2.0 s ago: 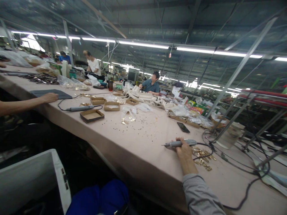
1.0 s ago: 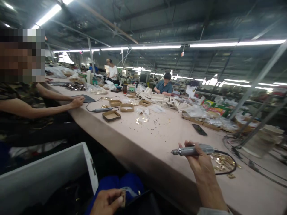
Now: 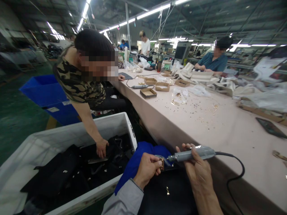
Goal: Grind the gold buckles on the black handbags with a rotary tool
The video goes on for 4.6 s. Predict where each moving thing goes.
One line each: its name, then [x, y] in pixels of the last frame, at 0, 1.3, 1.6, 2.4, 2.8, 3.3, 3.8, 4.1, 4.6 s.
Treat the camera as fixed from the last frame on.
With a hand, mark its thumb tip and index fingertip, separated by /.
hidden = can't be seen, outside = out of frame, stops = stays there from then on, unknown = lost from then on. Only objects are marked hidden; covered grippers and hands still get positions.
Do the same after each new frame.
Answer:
grey corded rotary tool: [193, 155] [196, 156] [198, 157] stops

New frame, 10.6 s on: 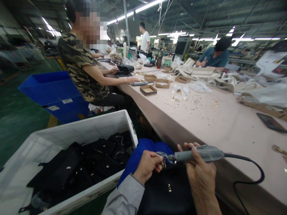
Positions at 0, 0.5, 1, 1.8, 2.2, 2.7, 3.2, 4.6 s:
grey corded rotary tool: [198, 155] [199, 155] [199, 155] [198, 155] [195, 156] [193, 157] [188, 153] [244, 149]
black handbag with gold buckle: [169, 190] [169, 190] [169, 191] [169, 190] [169, 190] [169, 191] [169, 191] [173, 196]
left hand: [164, 157]/[163, 163] [163, 157]/[163, 163] [163, 157]/[163, 163] [165, 156]/[163, 163] [164, 158]/[163, 164] [164, 158]/[163, 164] [164, 162]/[164, 164] [166, 167]/[167, 167]
right hand: [194, 146]/[196, 145] [195, 147]/[198, 144] [194, 148]/[197, 145] [190, 149]/[196, 144] [184, 152]/[190, 145] [180, 154]/[187, 145] [176, 151]/[182, 142] [231, 148]/[235, 135]

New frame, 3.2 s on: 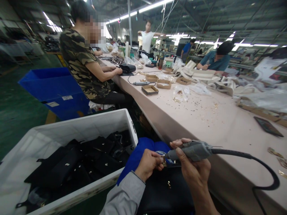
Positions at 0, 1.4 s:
grey corded rotary tool: [190, 152] [244, 148]
black handbag with gold buckle: [170, 188] [173, 193]
right hand: [178, 150]/[184, 141] [231, 147]/[235, 136]

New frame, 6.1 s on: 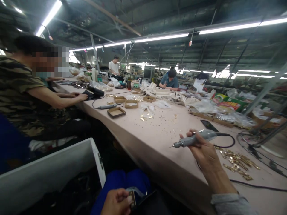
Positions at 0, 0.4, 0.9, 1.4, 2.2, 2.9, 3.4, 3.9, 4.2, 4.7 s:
grey corded rotary tool: [196, 139] [166, 181] [156, 188] [164, 188] [183, 192] [166, 188] [170, 188] [164, 187] [160, 186] [158, 185]
black handbag with gold buckle: [150, 206] outside outside outside outside outside outside outside outside outside
left hand: [135, 196]/[131, 201] [133, 206]/[127, 206] [128, 208]/[129, 210] [129, 205]/[129, 205] [130, 202]/[133, 197] [129, 199]/[130, 202] [127, 214]/[130, 203] outside/[131, 204] [126, 212]/[130, 206] [125, 211]/[129, 207]
right hand: [195, 133]/[196, 132] [160, 175]/[164, 166] [148, 184]/[155, 171] [156, 182]/[161, 172] [175, 182]/[178, 175] [158, 182]/[163, 172] [161, 181]/[166, 172] [157, 181]/[162, 172] [153, 180]/[158, 172] [149, 182]/[155, 173]

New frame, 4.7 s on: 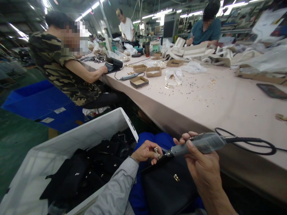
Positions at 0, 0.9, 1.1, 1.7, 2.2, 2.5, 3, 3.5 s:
grey corded rotary tool: [198, 145] [193, 146] [192, 146] [192, 147] [189, 147] [188, 148] [187, 147] [184, 153]
right hand: [189, 141]/[193, 134] [184, 142]/[188, 134] [183, 142]/[188, 135] [181, 143]/[186, 135] [177, 145]/[183, 136] [176, 148]/[181, 138] [176, 147]/[181, 138] [171, 162]/[173, 152]

